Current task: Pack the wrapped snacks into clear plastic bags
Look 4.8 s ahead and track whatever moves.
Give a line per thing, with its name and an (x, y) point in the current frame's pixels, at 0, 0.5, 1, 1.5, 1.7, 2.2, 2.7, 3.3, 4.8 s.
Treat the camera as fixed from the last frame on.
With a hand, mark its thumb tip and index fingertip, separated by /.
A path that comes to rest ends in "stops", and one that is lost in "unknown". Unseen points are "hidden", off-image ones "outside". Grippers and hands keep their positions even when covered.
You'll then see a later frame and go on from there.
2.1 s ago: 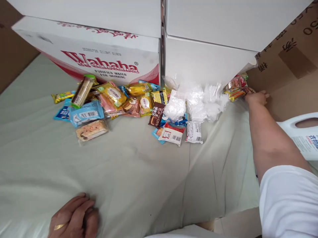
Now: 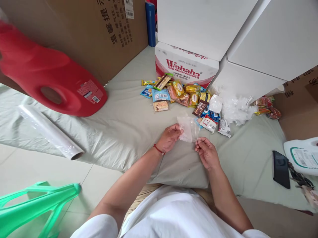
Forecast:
clear plastic sheet: (188, 129) (195, 138) (198, 139) (191, 143) (190, 143) (183, 142) (189, 150) (201, 148) (192, 149)
left hand: (185, 131)/(178, 133) (187, 138)/(184, 135) (187, 130)/(186, 132) (167, 130)/(164, 132) (167, 131)/(164, 134) (169, 130)/(165, 131) (162, 123)/(161, 128) (190, 135)/(180, 143) (165, 137)/(161, 145)
right hand: (199, 140)/(198, 140) (198, 129)/(199, 130) (205, 134)/(202, 131) (209, 136)/(207, 135) (210, 135)/(210, 131) (181, 134)/(178, 135) (193, 154)/(188, 152) (199, 160)/(194, 160) (206, 166)/(203, 167)

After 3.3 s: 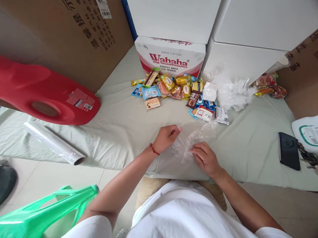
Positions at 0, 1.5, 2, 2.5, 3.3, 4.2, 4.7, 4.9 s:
clear plastic sheet: (191, 140) (184, 143) (187, 148) (185, 146) (181, 143) (177, 147) stops
brown chocolate snack packet: (193, 100) (193, 100) (193, 100) (193, 100) (193, 100) (186, 123) (182, 135) (184, 134)
left hand: (182, 128)/(173, 137) (159, 134)/(155, 142) (159, 140)/(154, 136) unknown
right hand: (194, 152)/(189, 153) (200, 157)/(198, 159) (160, 159)/(158, 144) unknown

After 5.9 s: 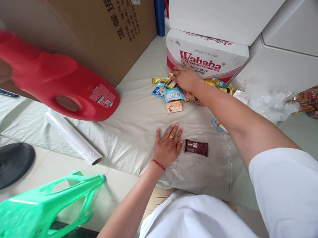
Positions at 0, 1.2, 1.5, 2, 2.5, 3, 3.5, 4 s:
clear plastic sheet: (199, 159) (199, 159) (199, 159) (198, 156) (199, 145) (194, 139) (197, 141) (192, 147)
left hand: (182, 141)/(183, 129) (181, 141)/(183, 130) (180, 140)/(182, 130) (175, 167)/(179, 160) (170, 156)/(168, 158) (154, 132)/(159, 127) (191, 148)/(196, 144) (164, 136)/(164, 132)

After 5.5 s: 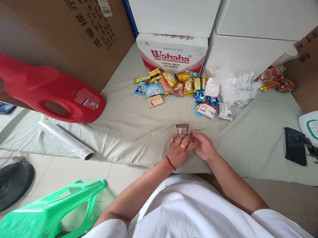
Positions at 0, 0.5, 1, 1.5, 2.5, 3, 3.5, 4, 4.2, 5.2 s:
clear plastic sheet: (183, 131) (211, 127) (274, 98) (276, 85) (277, 88) stops
brown chocolate snack packet: (183, 130) (211, 127) (275, 98) (276, 84) (277, 88) stops
green-edged wafer packet: hidden hidden (267, 101) (268, 88) stops
clear plastic sheet: hidden hidden hidden hidden (231, 86) (179, 126) (186, 132) (188, 133) (188, 136) (184, 136)
left hand: (185, 143)/(190, 144) (171, 145)/(172, 136) (151, 146)/(153, 145) (150, 146)/(152, 144) (155, 142)/(157, 143) (178, 132)/(178, 131) (180, 127)/(177, 122) (171, 127)/(172, 131) (177, 129)/(176, 127) (190, 132)/(188, 137)
right hand: (192, 134)/(188, 133) (215, 131)/(213, 127) (275, 90)/(277, 91) (282, 75)/(273, 80) (231, 66)/(231, 67) (182, 132)/(183, 135) unknown

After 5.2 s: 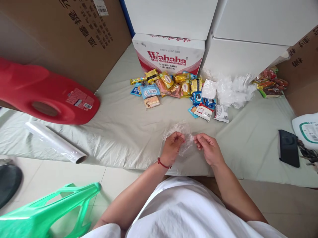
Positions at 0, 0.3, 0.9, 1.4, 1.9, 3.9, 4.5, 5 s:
clear plastic sheet: (181, 139) (184, 141) (184, 134) (183, 127) (185, 133) (174, 147) (185, 143) (175, 132)
left hand: (187, 135)/(185, 140) (188, 137)/(184, 141) (180, 132)/(177, 133) (170, 138)/(169, 136) (178, 124)/(173, 130) (130, 171)/(129, 170) (167, 131)/(169, 132) (156, 125)/(152, 128)
right hand: (197, 135)/(194, 140) (192, 129)/(193, 133) (194, 130)/(194, 130) (206, 131)/(207, 131) (205, 136)/(205, 139) (176, 117)/(174, 120) (181, 128)/(182, 131) (174, 129)/(173, 118)

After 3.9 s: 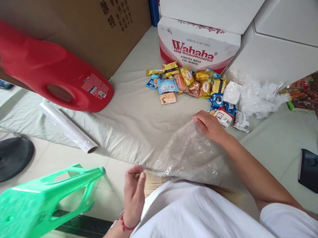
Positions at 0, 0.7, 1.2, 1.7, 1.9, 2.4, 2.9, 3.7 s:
clear plastic sheet: (189, 152) (204, 152) (192, 136) (172, 121) (172, 125) (183, 134) (187, 148) (192, 150)
left hand: (142, 171)/(140, 168) (188, 136)/(188, 136) (174, 126)/(168, 128) (156, 118)/(146, 117) (162, 122)/(155, 117) (162, 129)/(153, 131) (161, 139)/(152, 139) (156, 150)/(159, 143)
right hand: (195, 119)/(191, 122) (203, 134)/(200, 136) (197, 136)/(194, 121) (190, 138)/(189, 129) (181, 134)/(177, 131) (211, 147)/(202, 141) (223, 162)/(213, 156) (220, 130)/(219, 123)

